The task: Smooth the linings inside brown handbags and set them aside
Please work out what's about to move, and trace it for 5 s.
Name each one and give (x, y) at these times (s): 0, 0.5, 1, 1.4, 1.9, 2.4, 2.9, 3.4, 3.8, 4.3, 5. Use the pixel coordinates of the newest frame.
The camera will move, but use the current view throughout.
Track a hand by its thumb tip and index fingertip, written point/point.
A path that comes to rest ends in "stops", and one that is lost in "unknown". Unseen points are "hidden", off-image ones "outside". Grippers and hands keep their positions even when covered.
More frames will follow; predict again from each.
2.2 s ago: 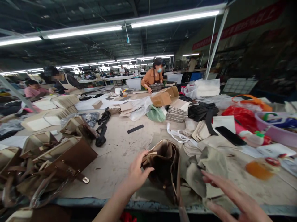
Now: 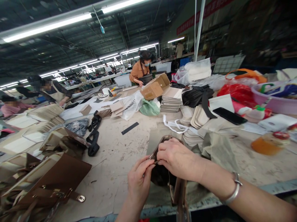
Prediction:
brown handbag with fabric lining: (167, 175) (167, 176) (167, 176) (167, 176) (167, 178) (170, 174) (169, 173) (169, 176) (169, 173) (172, 171) (176, 168)
left hand: (151, 165)/(155, 162) (151, 166)/(145, 156) (152, 164)/(141, 148) (154, 162)/(138, 147) (154, 160)/(141, 145) (152, 162)/(143, 146) (153, 162)/(144, 145) (155, 160)/(146, 146) (151, 161)/(149, 147) (161, 152)/(161, 148) (159, 149)/(160, 150)
right hand: (159, 161)/(161, 163) (161, 162)/(163, 163) (159, 155)/(163, 159) (159, 153)/(162, 158) (160, 152)/(162, 157) (165, 149)/(168, 152) (164, 146)/(168, 149) (164, 147)/(168, 149) (165, 146)/(168, 148) (165, 145)/(169, 146) (172, 140)/(176, 140)

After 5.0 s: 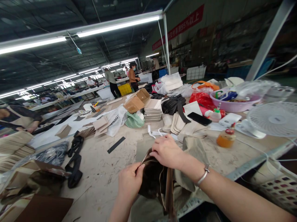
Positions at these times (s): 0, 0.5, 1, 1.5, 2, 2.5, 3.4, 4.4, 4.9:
left hand: (142, 165)/(144, 165) (143, 165)/(145, 167) (143, 166)/(144, 168) (149, 162)/(147, 156) (149, 155)/(147, 158) (151, 155)/(149, 156) (151, 154)/(152, 150) (153, 149)/(151, 153) (154, 149)/(152, 155)
right hand: (152, 153)/(156, 153) (153, 152)/(155, 155) (152, 152)/(155, 152) (151, 151)/(152, 151) (166, 153)/(162, 141) (162, 161)/(159, 154) (158, 150)/(160, 152) (159, 152)/(158, 144) (175, 206)/(174, 171)

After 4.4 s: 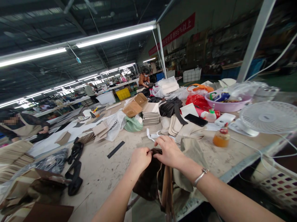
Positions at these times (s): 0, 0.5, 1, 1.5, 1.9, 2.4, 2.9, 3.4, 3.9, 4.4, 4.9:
brown handbag with fabric lining: (155, 179) (156, 179) (158, 180) (156, 192) (156, 194) (153, 192) (152, 188) (152, 188) (153, 183) stops
left hand: (151, 151)/(150, 155) (152, 151)/(150, 157) (148, 161)/(142, 165) (136, 194)/(127, 205) (148, 171)/(148, 162) (149, 164)/(147, 166) (147, 161)/(145, 165) (148, 161)/(146, 164) (141, 172)/(139, 153) (144, 164)/(144, 160) (145, 162)/(144, 163)
right hand: (157, 154)/(155, 146) (172, 206)/(171, 172) (187, 201)/(180, 163) (175, 165)/(164, 164) (164, 170)/(159, 167) (161, 164)/(160, 168) (162, 164)/(155, 162) (156, 168)/(154, 157) (156, 160)/(156, 163) (160, 160)/(161, 163) (163, 173)/(159, 156)

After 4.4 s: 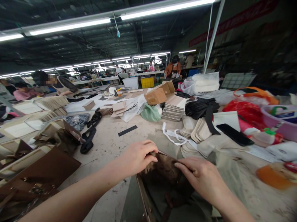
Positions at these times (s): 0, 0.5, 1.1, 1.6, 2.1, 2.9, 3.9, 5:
left hand: (156, 158)/(157, 154) (157, 156)/(156, 157) (156, 153)/(155, 156) (156, 152)/(155, 155) (157, 152)/(157, 155) (156, 157)/(153, 157) (157, 156)/(158, 155) (142, 162)/(143, 165)
right hand: (179, 164)/(177, 166) (179, 180)/(177, 157) (179, 169)/(177, 157) (179, 162)/(174, 160) (172, 166)/(174, 152) (172, 156)/(177, 166) (164, 153)/(168, 160) (163, 158)/(164, 164)

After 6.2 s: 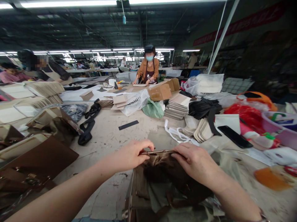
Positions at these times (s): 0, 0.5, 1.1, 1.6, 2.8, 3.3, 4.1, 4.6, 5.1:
left hand: (147, 157)/(153, 153) (152, 159)/(154, 159) (152, 159)/(159, 152) (150, 157)/(156, 155) (148, 158)/(155, 151) (148, 157)/(156, 153) (151, 154)/(152, 156) stops
right hand: (176, 154)/(172, 153) (177, 154)/(165, 151) (171, 160)/(168, 149) (167, 158)/(168, 151) (155, 161)/(155, 156) (158, 160)/(154, 161) (160, 175)/(160, 159) (187, 177)/(183, 161) (187, 163)/(178, 148)

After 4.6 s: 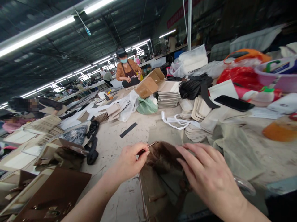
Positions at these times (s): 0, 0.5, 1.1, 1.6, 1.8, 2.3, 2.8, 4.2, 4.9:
brown handbag with fabric lining: (169, 183) (169, 181) (165, 180) (165, 179) (164, 179) (164, 177) (165, 176) (168, 173) (168, 178)
left hand: (146, 153)/(148, 155) (149, 152)/(150, 154) (144, 152)/(146, 156) (145, 153)/(149, 157) (144, 154)/(149, 159) (146, 152)/(149, 155) (145, 151)/(147, 153) (148, 147)/(150, 154) (148, 149)/(148, 155)
right hand: (186, 163)/(178, 148) (184, 149)/(172, 137) (176, 145)/(168, 135) (161, 149)/(157, 143) (159, 147)/(160, 148) (159, 145)/(161, 147) (159, 146)/(162, 147) (156, 148)/(151, 140) (152, 145)/(152, 147)

